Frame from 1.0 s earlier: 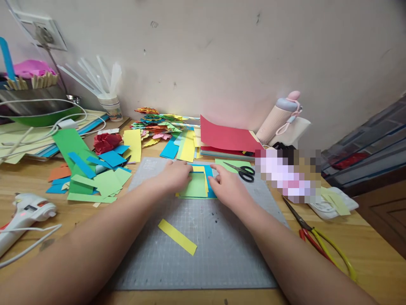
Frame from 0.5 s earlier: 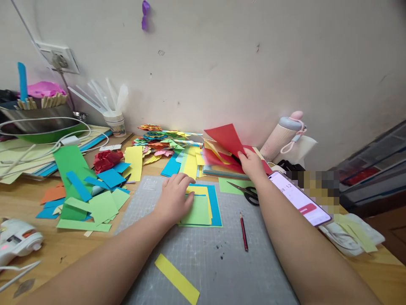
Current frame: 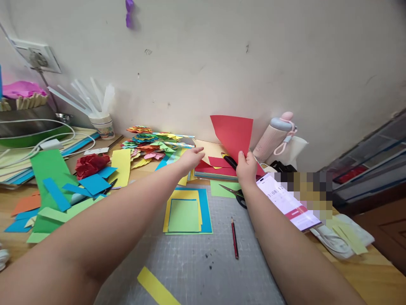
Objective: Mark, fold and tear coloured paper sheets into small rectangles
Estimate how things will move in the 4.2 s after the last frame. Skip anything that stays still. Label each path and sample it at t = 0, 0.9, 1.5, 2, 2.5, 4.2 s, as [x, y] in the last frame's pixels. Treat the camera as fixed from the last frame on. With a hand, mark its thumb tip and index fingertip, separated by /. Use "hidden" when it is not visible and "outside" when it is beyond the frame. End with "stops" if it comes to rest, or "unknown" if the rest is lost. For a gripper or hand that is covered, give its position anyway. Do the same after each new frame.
large yellow paper sheet: hidden hidden [217, 157] [201, 189] [165, 243] outside
large red paper sheet: [233, 135] [222, 135] [238, 136] [237, 137] [216, 157] [221, 166]
pale yellow paper sheet: [209, 150] [213, 144] [223, 138] [223, 139] hidden hidden
left hand: [206, 147]/[205, 146] [220, 147]/[220, 149] [213, 149]/[210, 149] [175, 189]/[175, 168] [117, 251]/[121, 240] outside
right hand: [241, 151]/[238, 149] [221, 159]/[226, 149] [229, 155]/[232, 152] [228, 156]/[231, 153] [204, 173]/[212, 153] [166, 180]/[170, 178]

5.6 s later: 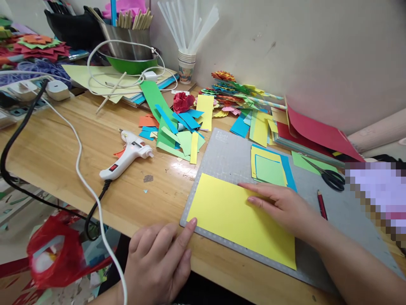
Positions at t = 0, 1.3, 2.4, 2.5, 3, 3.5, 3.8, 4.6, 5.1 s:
left hand: [184, 243]/[195, 220] [182, 244]/[197, 225] [181, 241]/[194, 222] [182, 242]/[195, 222] [183, 240]/[196, 221] [204, 227]/[198, 228] [206, 225]/[200, 233] [201, 236]/[206, 219] [200, 235]/[207, 216]

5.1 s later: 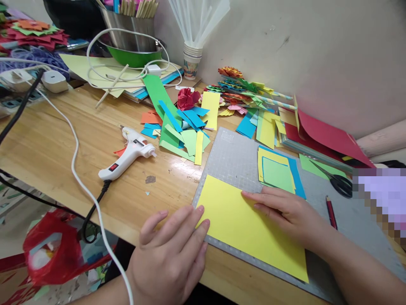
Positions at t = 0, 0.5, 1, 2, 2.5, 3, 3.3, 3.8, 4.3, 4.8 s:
red pencil: [331, 213] [331, 213] [331, 213] [331, 213] [328, 204] [253, 158] [226, 158] [225, 169] [222, 169] [221, 169]
left hand: [207, 243]/[214, 223] [212, 220]/[208, 224] [212, 222]/[207, 224] [211, 222]/[206, 224] [212, 221]/[207, 224] [213, 223]/[209, 221] [213, 226]/[209, 220] [213, 221]/[207, 216] stops
right hand: [257, 204]/[241, 195] [257, 203]/[238, 191] [260, 203]/[239, 191] [338, 214]/[348, 218] [325, 202]/[327, 202] [242, 156]/[229, 167] [220, 154]/[206, 164] [212, 176]/[215, 178] [210, 176]/[213, 178] [209, 176]/[212, 179]

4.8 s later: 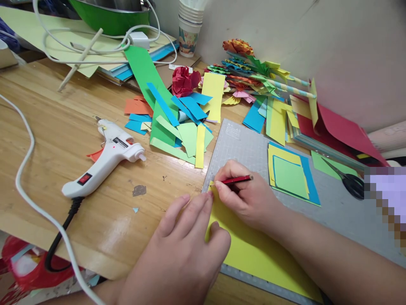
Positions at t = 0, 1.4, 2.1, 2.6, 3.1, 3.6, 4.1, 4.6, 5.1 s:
red pencil: [233, 180] [257, 172] outside outside outside outside outside outside [360, 242]
left hand: [218, 243]/[213, 236] [222, 237]/[216, 238] [244, 252]/[224, 236] [257, 269]/[261, 244] [257, 265]/[258, 244] [254, 259]/[258, 247] [253, 261]/[257, 247] [252, 262]/[256, 247] [253, 275]/[255, 243]
right hand: [215, 186]/[219, 190] [231, 169]/[235, 177] [300, 258]/[297, 263] [284, 272]/[287, 282] [275, 284]/[283, 296] [271, 283]/[278, 296] [271, 285]/[282, 302] [274, 282]/[283, 298] [318, 225]/[318, 219]

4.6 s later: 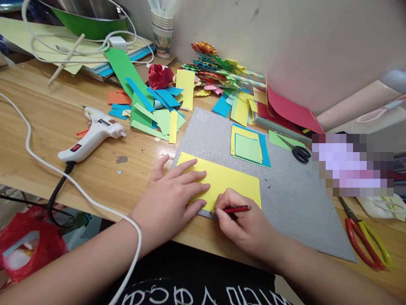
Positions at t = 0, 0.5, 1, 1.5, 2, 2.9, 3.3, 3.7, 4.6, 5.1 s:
large yellow paper sheet: [216, 181] [216, 181] [225, 194] [252, 202] [233, 202] [208, 164] [213, 160] [207, 163] [256, 169] [257, 191]
red pencil: [232, 209] [269, 175] [268, 178] [320, 188] [348, 204] [292, 165] stops
left hand: [206, 200]/[210, 192] [206, 209]/[210, 190] [207, 212]/[212, 189] [208, 186]/[214, 144] [209, 196]/[216, 191] [202, 166]/[191, 166] [222, 186]/[234, 179] [191, 183]/[219, 179] [260, 179]/[250, 158] [232, 198]/[236, 182]
right hand: [219, 209]/[222, 216] [258, 176]/[260, 173] [254, 179]/[260, 176] [294, 181]/[323, 188] [326, 189]/[319, 185] [250, 193]/[229, 172] [249, 190]/[234, 166] [250, 190]/[233, 169] [270, 177]/[257, 168] [256, 179]/[250, 170]

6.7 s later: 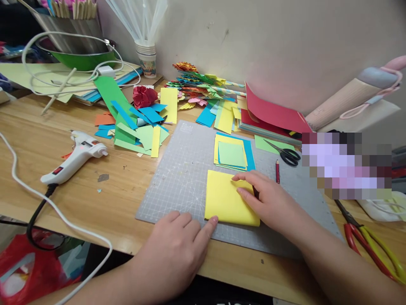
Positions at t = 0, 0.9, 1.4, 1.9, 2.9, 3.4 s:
large yellow paper sheet: [230, 199] [231, 194] [230, 193] stops
left hand: [199, 241]/[217, 220] [204, 240]/[212, 223] [197, 234]/[202, 220] [196, 233]/[203, 221] [204, 201]/[212, 193] [206, 198]/[212, 184]
right hand: [241, 188]/[232, 181] [237, 225]/[210, 215] [235, 228]/[209, 220] [235, 232]/[207, 222] [234, 228]/[206, 221] [233, 227]/[207, 221]

